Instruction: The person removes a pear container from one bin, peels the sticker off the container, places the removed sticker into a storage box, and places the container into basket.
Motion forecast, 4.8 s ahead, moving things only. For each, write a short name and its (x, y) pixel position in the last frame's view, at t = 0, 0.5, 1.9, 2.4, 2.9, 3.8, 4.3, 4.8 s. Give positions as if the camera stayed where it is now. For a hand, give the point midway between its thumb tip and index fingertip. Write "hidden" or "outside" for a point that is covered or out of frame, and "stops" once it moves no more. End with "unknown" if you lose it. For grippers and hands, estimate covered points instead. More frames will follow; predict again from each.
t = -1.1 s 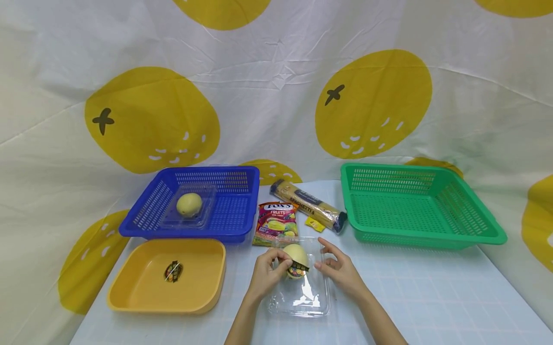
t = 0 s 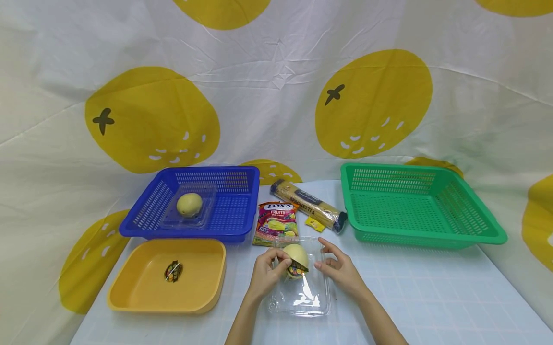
dark fruit label sticker: (297, 268) (297, 267) (296, 267) (295, 266) (294, 266) (286, 254) (284, 254) (234, 258)
left hand: (290, 265) (289, 265) (288, 264) (287, 263) (287, 262) (279, 255) (275, 256) (224, 261)

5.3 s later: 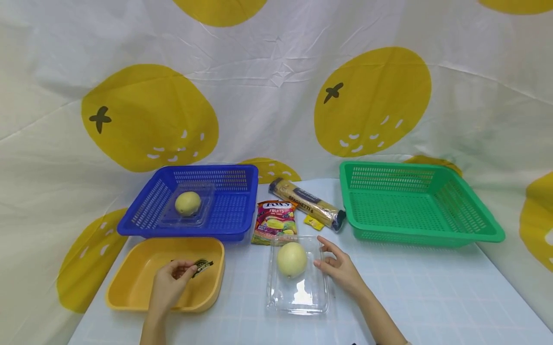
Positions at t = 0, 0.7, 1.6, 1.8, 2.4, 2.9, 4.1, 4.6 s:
left hand: (191, 269) (193, 276) (194, 272) (195, 271) (194, 270) (193, 269) (204, 255) (255, 260)

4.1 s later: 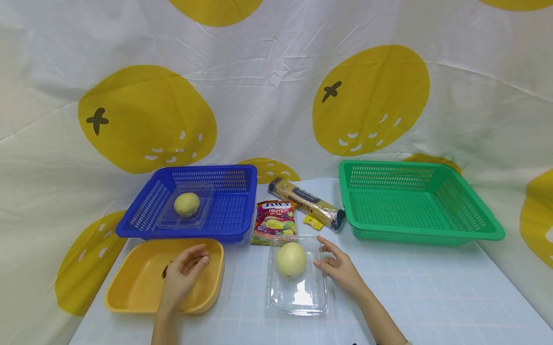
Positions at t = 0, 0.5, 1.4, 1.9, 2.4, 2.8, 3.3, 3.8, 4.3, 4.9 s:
clear plastic container with pear: (297, 274) (297, 274) (297, 274) (299, 273) (293, 258) (273, 237) (255, 212) (236, 196) (229, 191) (224, 194)
left hand: (203, 256) (255, 260) (273, 265) (275, 263) (266, 247) (248, 226) (228, 204) (210, 189) (201, 185) (198, 188)
right hand: (316, 251) (316, 251) (316, 252) (320, 250) (318, 235) (300, 216) (279, 193) (259, 178) (248, 176) (241, 187)

